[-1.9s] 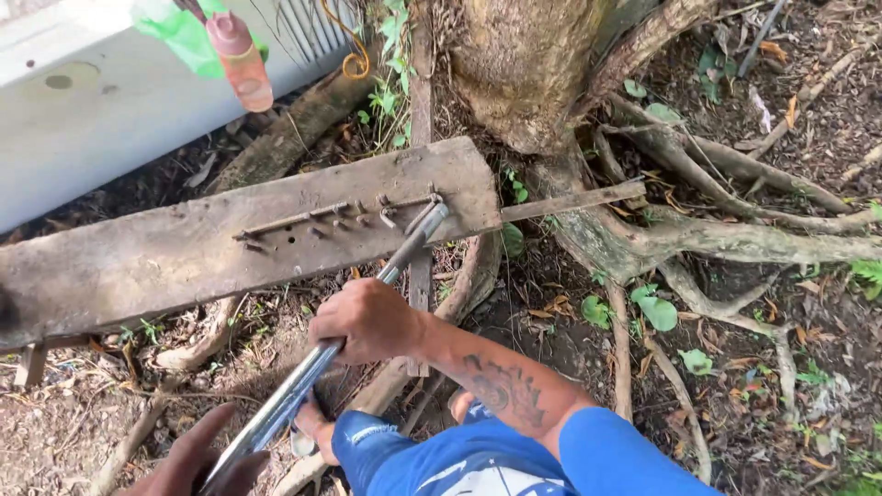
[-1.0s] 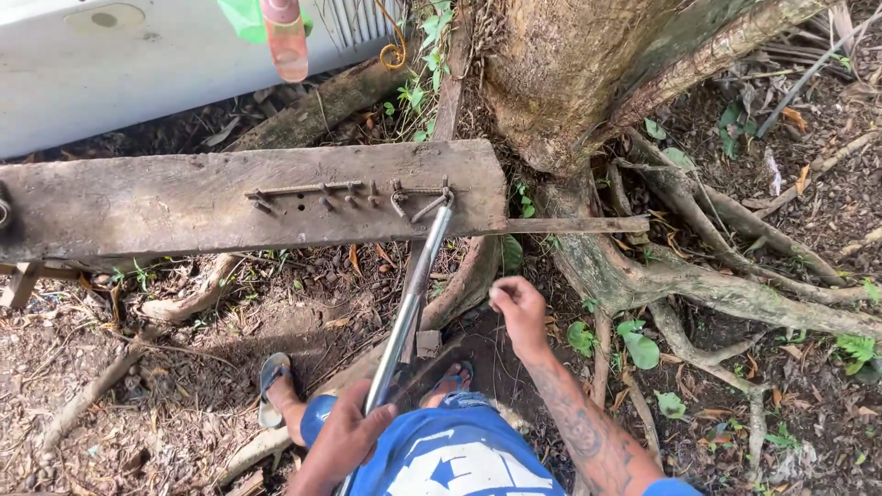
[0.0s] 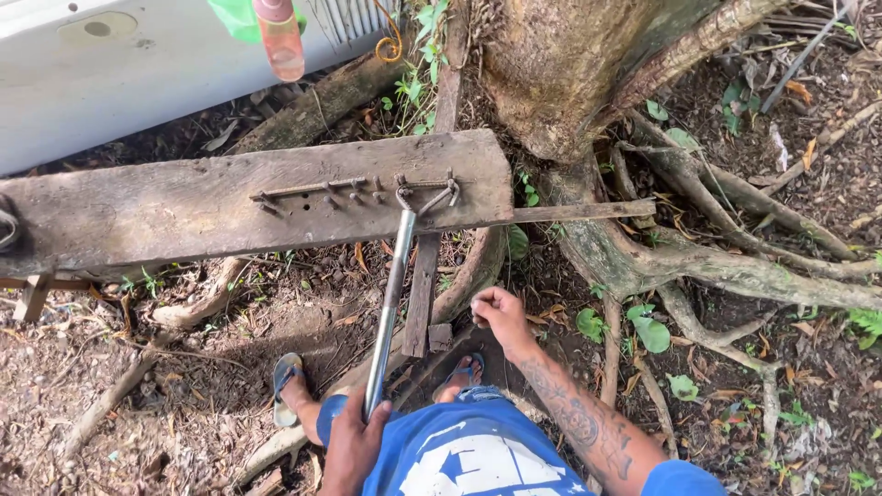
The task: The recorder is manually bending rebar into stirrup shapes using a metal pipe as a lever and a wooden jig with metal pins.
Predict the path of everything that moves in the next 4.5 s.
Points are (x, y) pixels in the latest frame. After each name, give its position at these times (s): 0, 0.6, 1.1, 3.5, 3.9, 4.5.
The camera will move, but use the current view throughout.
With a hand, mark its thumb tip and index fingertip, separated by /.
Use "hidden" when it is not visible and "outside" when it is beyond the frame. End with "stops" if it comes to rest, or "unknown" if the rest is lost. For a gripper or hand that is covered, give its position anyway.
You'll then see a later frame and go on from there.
silver metal pipe: (390, 314) (384, 295) (374, 283) (407, 295) (389, 289) (390, 301)
bent rebar stirrup: (427, 193) (427, 193) (427, 193) hidden hidden (406, 210)
left hand: (387, 400)/(373, 403) (388, 384)/(378, 378) (375, 372)/(365, 378) (413, 355)/(413, 345) (399, 370)/(394, 364) (393, 387)/(381, 380)
right hand: (474, 304)/(474, 304) (468, 311)/(468, 312) (467, 248)/(474, 231) unknown

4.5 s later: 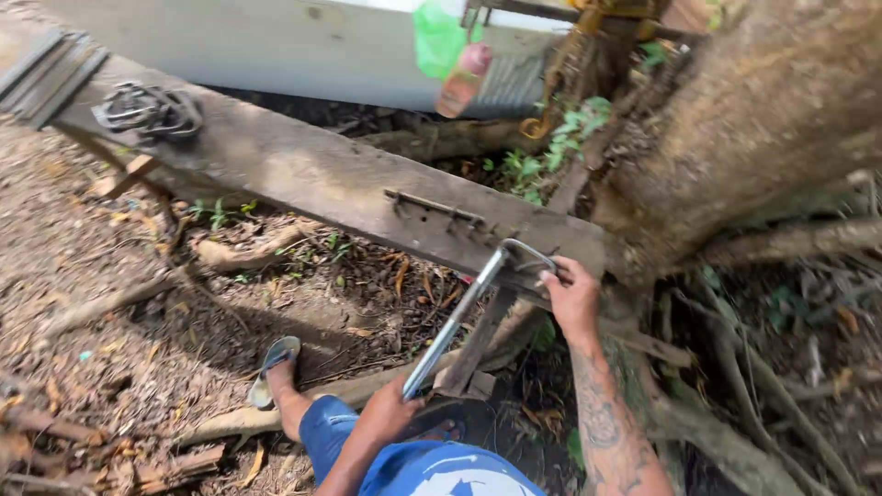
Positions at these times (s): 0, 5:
right hand: (545, 275)/(552, 259) (460, 236)/(473, 239)

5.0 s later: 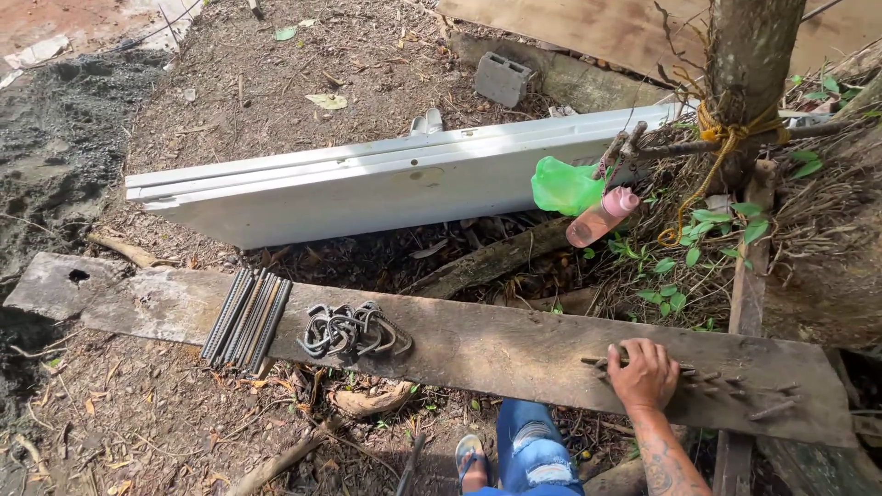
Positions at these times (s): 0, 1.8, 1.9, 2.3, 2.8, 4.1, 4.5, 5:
silver metal pipe: hidden hidden (319, 406) (479, 343) (489, 342) (498, 325) (496, 321) (493, 318)
right hand: (613, 348)/(625, 346) (650, 338)/(650, 335) (651, 339)/(650, 336) (647, 336)/(646, 333) (650, 333)/(649, 331) (645, 342)/(647, 339) (655, 348)/(657, 343) (658, 348)/(659, 346)

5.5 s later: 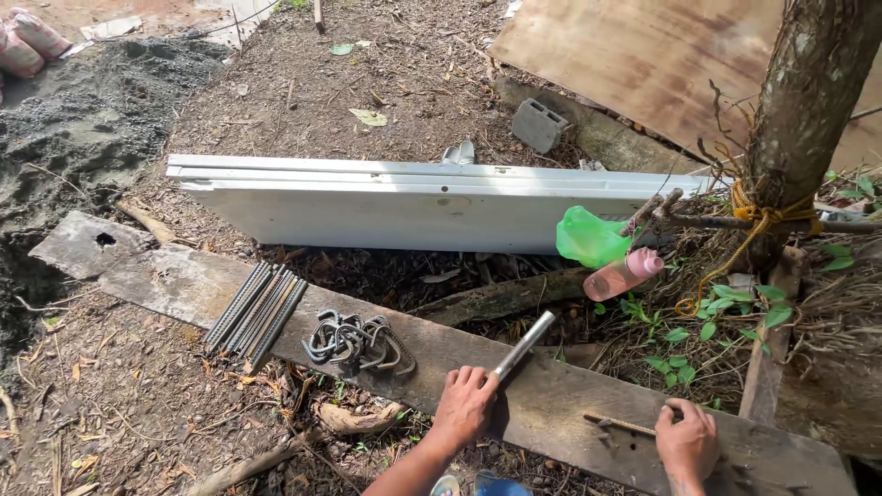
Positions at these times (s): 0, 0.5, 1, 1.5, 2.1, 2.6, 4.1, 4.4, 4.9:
silver metal pipe: (517, 353) (520, 350) (504, 339) stops

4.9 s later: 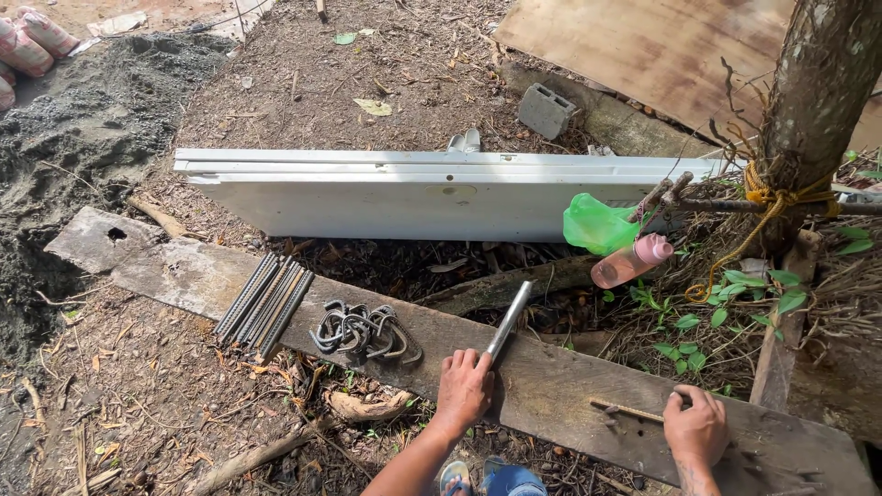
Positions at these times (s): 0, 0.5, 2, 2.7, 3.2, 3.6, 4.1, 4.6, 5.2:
silver metal pipe: (503, 327) (503, 327) (505, 326) (524, 343) (509, 330) (495, 325) (478, 318) (462, 314) (461, 320)
left hand: (491, 375)/(488, 360) (490, 374)/(487, 360) (491, 374)/(489, 359) (498, 384)/(500, 366) (494, 375)/(490, 361) (487, 369)/(484, 361) (464, 362)/(465, 355) (458, 360)/(453, 359) (448, 371)/(450, 358)

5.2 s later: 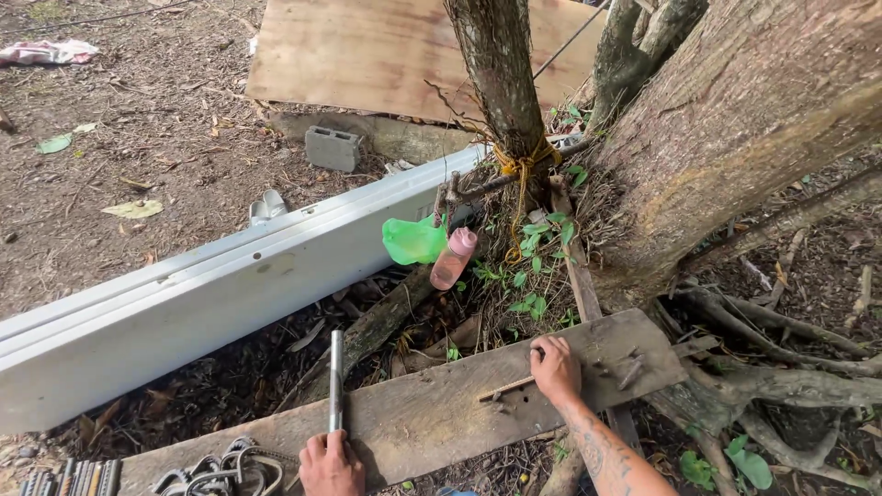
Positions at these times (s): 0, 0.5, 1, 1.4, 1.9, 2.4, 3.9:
silver metal pipe: (336, 390) (325, 386) (307, 391) (308, 412) (302, 418) (294, 406) (292, 408)
left hand: (346, 448)/(341, 435) (332, 446)/(334, 435) (321, 446)/(322, 433) (324, 465)/(325, 455) (327, 462)/(327, 453) (314, 471)/(315, 455) (312, 463)/(314, 455)

